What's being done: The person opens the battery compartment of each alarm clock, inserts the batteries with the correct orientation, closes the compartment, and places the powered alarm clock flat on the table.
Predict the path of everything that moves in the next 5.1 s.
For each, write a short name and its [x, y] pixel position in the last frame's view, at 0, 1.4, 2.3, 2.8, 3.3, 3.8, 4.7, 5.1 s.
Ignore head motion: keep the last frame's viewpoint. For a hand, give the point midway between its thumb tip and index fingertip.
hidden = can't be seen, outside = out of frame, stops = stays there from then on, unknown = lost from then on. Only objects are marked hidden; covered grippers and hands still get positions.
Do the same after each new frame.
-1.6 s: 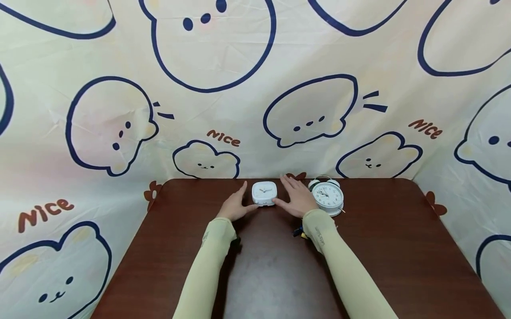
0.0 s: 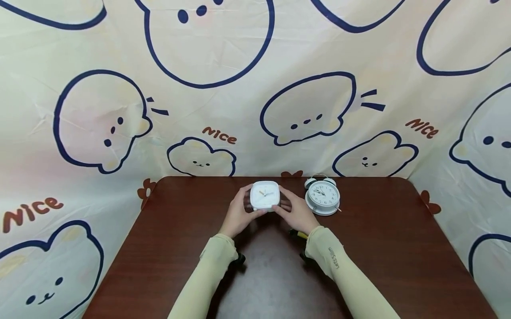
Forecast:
white square alarm clock: [265, 195] [275, 198] [276, 198] [274, 198] [273, 198] [274, 200] [278, 206] [280, 205]
left hand: [255, 198] [260, 198] [261, 197] [266, 201] [266, 200] [266, 203] [269, 206] [271, 207]
right hand: [271, 196] [281, 195] [281, 193] [278, 194] [278, 193] [279, 193] [282, 203] [282, 204]

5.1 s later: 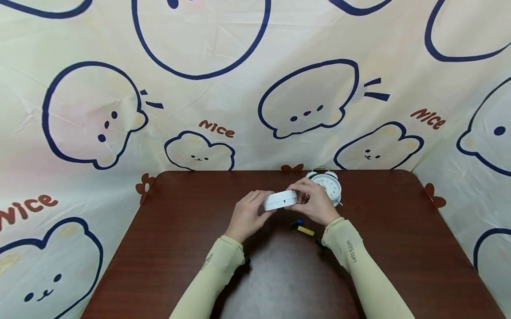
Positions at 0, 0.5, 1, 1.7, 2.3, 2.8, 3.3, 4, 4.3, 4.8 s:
right hand: [281, 200] [283, 194] [283, 193] [283, 189] [284, 189] [285, 187] [285, 188] [277, 207] stops

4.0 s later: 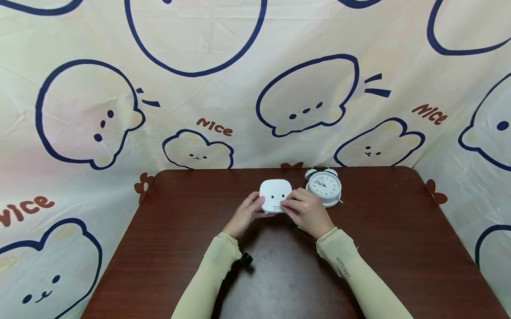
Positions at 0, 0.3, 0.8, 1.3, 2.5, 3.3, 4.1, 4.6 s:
white plastic battery cover: [275, 208] [275, 208] [272, 209] [270, 207] [268, 204] [291, 307] [291, 307] [292, 316]
right hand: [276, 206] [275, 208] [275, 206] [272, 204] [271, 203] [274, 198] [282, 265] [286, 316]

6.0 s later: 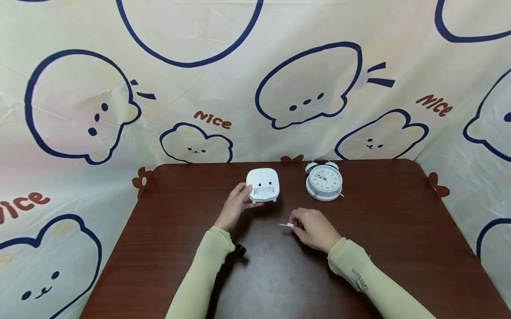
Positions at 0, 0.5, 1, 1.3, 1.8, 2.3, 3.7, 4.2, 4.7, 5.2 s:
white plastic battery cover: [287, 225] [310, 209] [320, 211] [319, 213] [316, 214] [315, 213] hidden hidden hidden hidden
blue and black battery: [296, 216] [296, 216] [296, 216] [296, 216] [296, 216] [296, 216] [296, 216] [294, 216] [294, 213] [297, 202]
right hand: [288, 227] [313, 210] [323, 213] [321, 216] [319, 215] [317, 216] [290, 214] [286, 217] [287, 212] [288, 201]

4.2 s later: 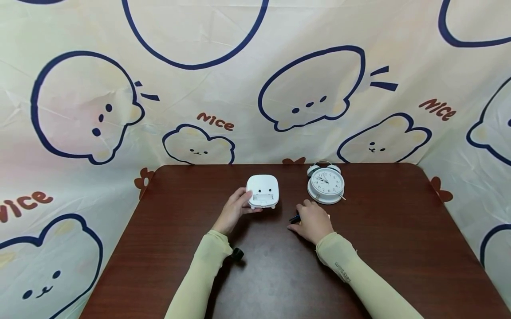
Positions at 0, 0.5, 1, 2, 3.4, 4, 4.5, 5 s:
blue and black battery: [295, 219] [296, 215] [299, 204] [306, 197] [305, 196] [306, 197] [305, 199] [302, 200]
right hand: [288, 220] [288, 215] [289, 203] [300, 190] [300, 190] [300, 190] [298, 192] [295, 193]

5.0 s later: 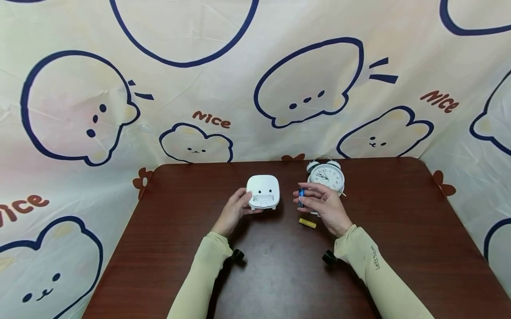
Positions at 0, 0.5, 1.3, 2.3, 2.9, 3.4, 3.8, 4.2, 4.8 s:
white square alarm clock: [263, 191] [262, 192] [264, 193] [265, 193] [268, 194] [271, 193] stops
blue and black battery: [301, 198] [299, 196] [297, 195] [300, 195] [293, 195] [294, 193] [294, 191] [293, 193] [284, 200]
left hand: [250, 192] [249, 193] [251, 193] [251, 194] [254, 194] [258, 194] stops
right hand: [294, 191] [290, 195] [291, 197] [294, 192] [286, 193] [289, 193] [289, 192] [287, 193] [279, 201]

